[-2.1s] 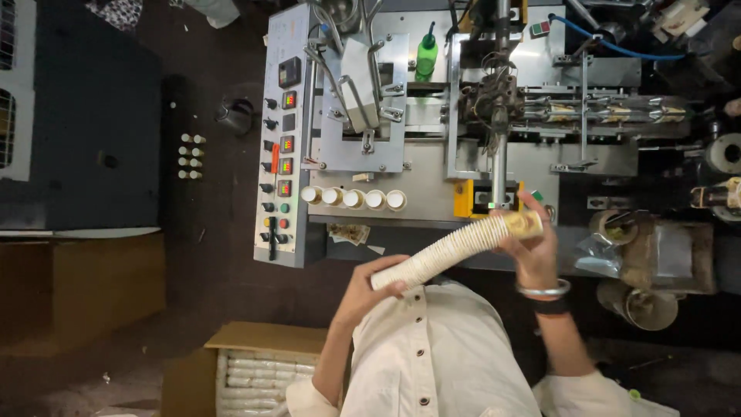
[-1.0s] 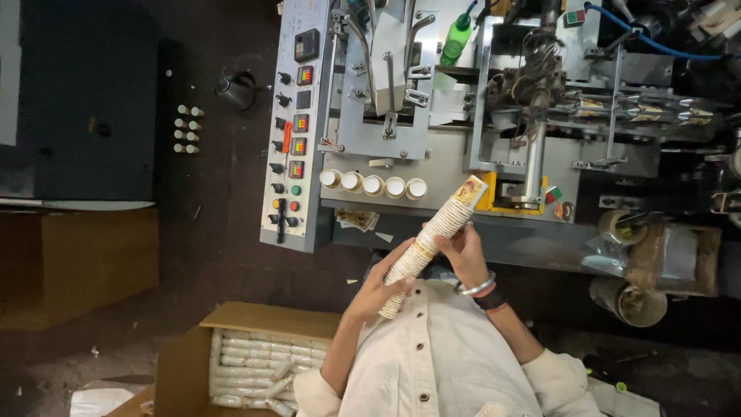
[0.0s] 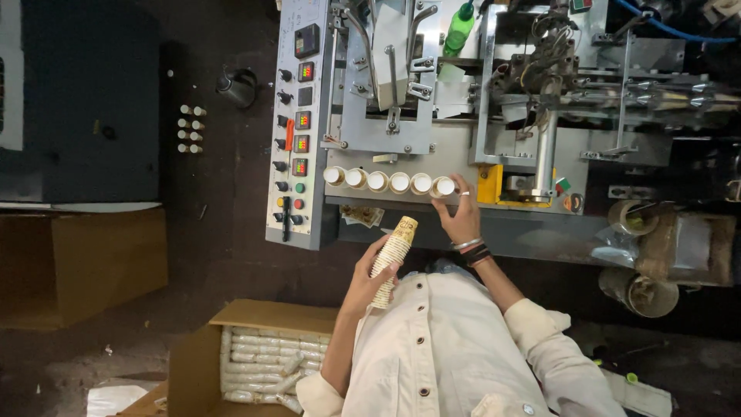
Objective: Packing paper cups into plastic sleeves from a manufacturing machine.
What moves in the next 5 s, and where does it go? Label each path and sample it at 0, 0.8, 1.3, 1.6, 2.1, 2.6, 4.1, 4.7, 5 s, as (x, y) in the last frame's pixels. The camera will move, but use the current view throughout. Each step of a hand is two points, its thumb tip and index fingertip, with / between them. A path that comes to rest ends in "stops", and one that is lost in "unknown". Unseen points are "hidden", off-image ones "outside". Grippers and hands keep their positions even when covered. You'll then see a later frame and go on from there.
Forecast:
long stack of paper cups: (393, 259) (395, 255) (397, 253) (400, 253) (401, 252) (401, 253) (403, 249) stops
single printed paper cup: hidden (453, 198) (476, 215) (476, 215) (448, 186) hidden hidden hidden hidden
left hand: (398, 265)/(390, 237) (399, 263)/(391, 234) (402, 261)/(394, 231) (404, 261)/(397, 230) (406, 262)/(400, 231) (406, 261)/(401, 232) (393, 247)/(405, 247) stops
right hand: (434, 201)/(454, 175) (447, 207)/(458, 202) (474, 219)/(488, 216) (477, 219)/(493, 213) (437, 194)/(460, 168) (434, 195)/(463, 165) (458, 207)/(478, 189) (466, 204)/(483, 186) (479, 208)/(499, 191)

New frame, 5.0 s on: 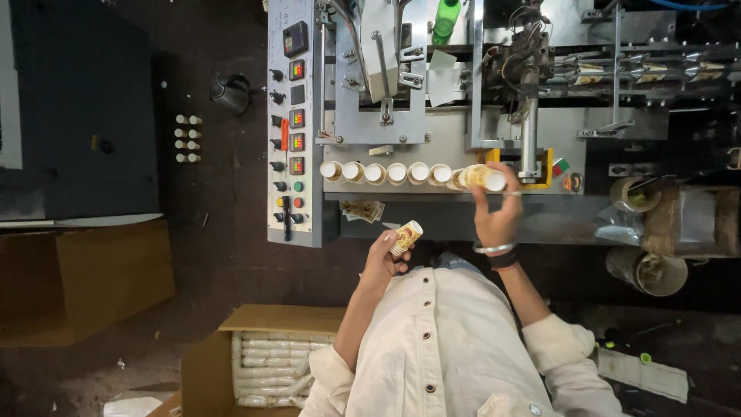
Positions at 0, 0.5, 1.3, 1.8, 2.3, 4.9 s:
long stack of paper cups: (405, 239) (455, 239) (598, 93) stops
bunch of clear plastic sleeves: (621, 227) (621, 227) (621, 227) (595, 227) (573, 226) (359, 178)
left hand: (393, 233)/(404, 233) (437, 228)/(460, 225) (437, 232)/(437, 224) (457, 244)/(455, 236) (448, 249)/(446, 241) (368, 191)/(373, 188)
right hand: (470, 186)/(489, 167) (459, 248)/(459, 226) (593, 168)/(616, 159) (590, 230)/(611, 220) (591, 226)/(594, 221) (443, 164)/(435, 166)

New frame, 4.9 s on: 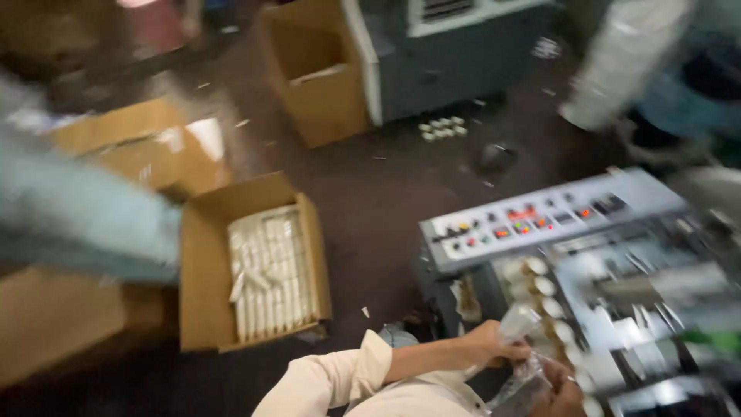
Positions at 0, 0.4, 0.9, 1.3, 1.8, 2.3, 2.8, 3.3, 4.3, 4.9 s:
short stack of paper cups: (582, 407) (582, 407) (582, 407) (562, 388) (479, 398) (466, 380) (291, 240) (297, 222) hidden hidden
bunch of clear plastic sleeves: (518, 328) (547, 395) (541, 387) (527, 358) (544, 385) (491, 339) (373, 258) (494, 332) (541, 357) (529, 364)
clear plastic sleeve: hidden outside outside (552, 393) (489, 403) (467, 380) (291, 240) (297, 222) hidden hidden
clear plastic sleeve: hidden hidden hidden hidden hidden hidden hidden hidden (509, 395) (472, 364)
left hand: (526, 354)/(525, 355) outside (524, 416)/(523, 415) (531, 373)/(533, 368) (536, 407)/(534, 407) (494, 360)/(491, 355) (369, 275)/(370, 253) (484, 349)/(487, 325) (526, 380)/(525, 381) (506, 397)/(513, 391)
right hand: (551, 404)/(544, 393) outside outside (573, 396)/(579, 386) (524, 411)/(504, 403) (501, 352)/(497, 346) (478, 318)/(474, 309) (495, 331)/(496, 333) (561, 400)/(554, 392) (526, 407)/(513, 410)

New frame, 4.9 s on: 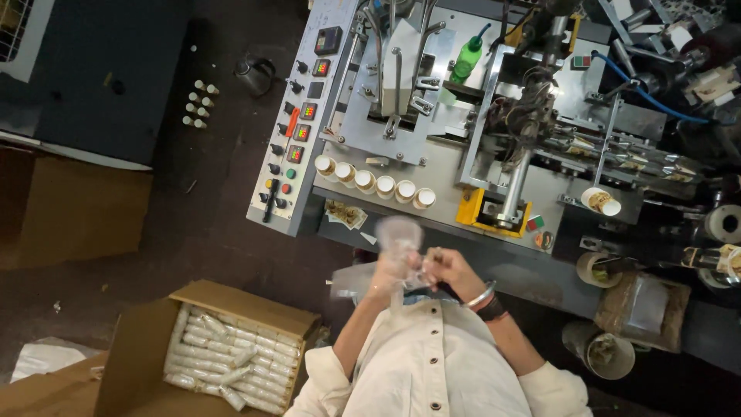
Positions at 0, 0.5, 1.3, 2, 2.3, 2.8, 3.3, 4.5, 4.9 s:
short stack of paper cups: (424, 199) (424, 199) (384, 300) (288, 373) hidden hidden hidden hidden hidden
bunch of clear plastic sleeves: (397, 241) (391, 224) (392, 225) (309, 308) (316, 283) (400, 235) (397, 231) (413, 234) (376, 215)
clear plastic sleeve: (376, 279) (426, 253) (385, 300) (290, 371) hidden hidden hidden hidden hidden
clear plastic sleeve: hidden hidden hidden hidden hidden hidden (408, 252) (379, 265) (410, 236)
left hand: (417, 270)/(420, 259) (416, 232)/(414, 229) (408, 243)/(410, 243) (315, 327)/(303, 320) (324, 289)/(322, 287) (400, 257)/(399, 245) (395, 241)/(405, 248) (416, 258)/(416, 259) (402, 232)/(405, 234)
right hand: (428, 265)/(426, 274) (444, 225)/(440, 223) (401, 258)/(400, 272) (378, 264)/(375, 266) (376, 254)/(365, 258) (403, 240)/(408, 242) (418, 230)/(418, 236) (422, 259)/(421, 267) (432, 215)/(427, 218)

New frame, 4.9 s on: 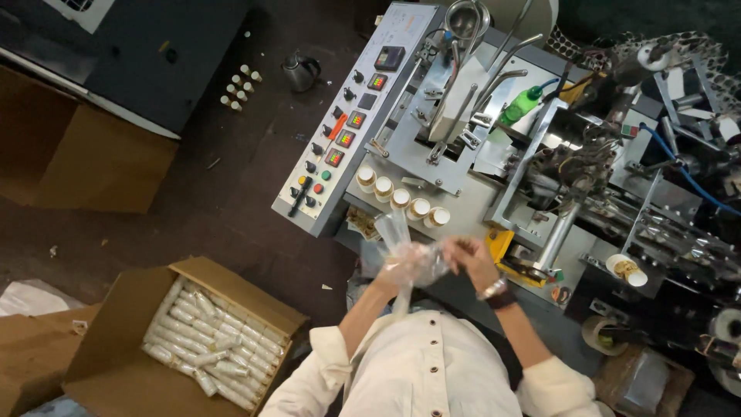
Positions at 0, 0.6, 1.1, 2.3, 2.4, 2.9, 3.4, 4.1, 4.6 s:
short stack of paper cups: (437, 218) (432, 248) (397, 326) hidden hidden hidden hidden hidden hidden
short stack of paper cups: (418, 210) (418, 210) (418, 210) (418, 210) (418, 210) (418, 210) (418, 210) (418, 210) (425, 232)
bunch of clear plastic sleeves: (394, 235) (398, 245) (397, 250) (366, 270) (377, 268) (391, 249) (381, 240) (377, 240) (390, 235)
clear plastic sleeve: (424, 263) (428, 252) (394, 326) hidden hidden hidden hidden hidden hidden
clear plastic sleeve: hidden hidden hidden hidden hidden (421, 267) (370, 269) (388, 285) (422, 236)
left hand: (416, 258)/(418, 259) (418, 251)/(420, 252) (410, 271)/(414, 269) (376, 285)/(363, 253) (390, 285)/(384, 260) (399, 259)/(405, 272) (406, 261)/(406, 262) (399, 266)/(400, 266) (413, 239)/(414, 239)
right hand: (451, 247)/(445, 249) (436, 235)/(437, 232) (416, 282)/(404, 294) (369, 275)/(367, 271) (382, 266)/(385, 271) (435, 262)/(434, 270) (433, 251)/(427, 250) (424, 268)/(421, 268) (431, 223)/(432, 217)

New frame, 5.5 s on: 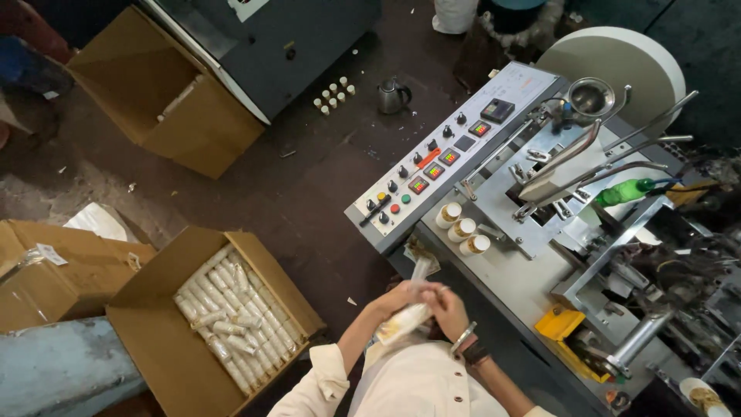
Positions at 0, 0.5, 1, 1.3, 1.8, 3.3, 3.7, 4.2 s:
short stack of paper cups: (402, 323) (285, 343) hidden hidden hidden hidden hidden hidden
short stack of paper cups: (475, 244) (475, 244) (475, 244) (475, 244) (475, 244) (474, 246) (427, 292) (409, 310)
bunch of clear plastic sleeves: (421, 272) (339, 296) (419, 275) (440, 284) (435, 264) (440, 233) (428, 261) (419, 264)
clear plastic sleeve: (402, 323) (285, 343) hidden hidden hidden hidden hidden hidden
clear plastic sleeve: hidden hidden hidden hidden (443, 304) (462, 264) (426, 292) (409, 310)
left hand: (428, 296)/(433, 296) (337, 309)/(334, 292) (428, 294)/(426, 294) (434, 282)/(434, 293) (444, 280)/(448, 283) (458, 242)/(459, 244) (441, 272)/(444, 280) (425, 282)/(429, 290)
right hand: (433, 291)/(428, 283) (422, 295)/(418, 290) (440, 283)/(441, 297) (456, 286)/(448, 291) (460, 282)/(457, 283) (484, 240)/(483, 235) (449, 272)/(444, 276) (453, 272)/(444, 269)

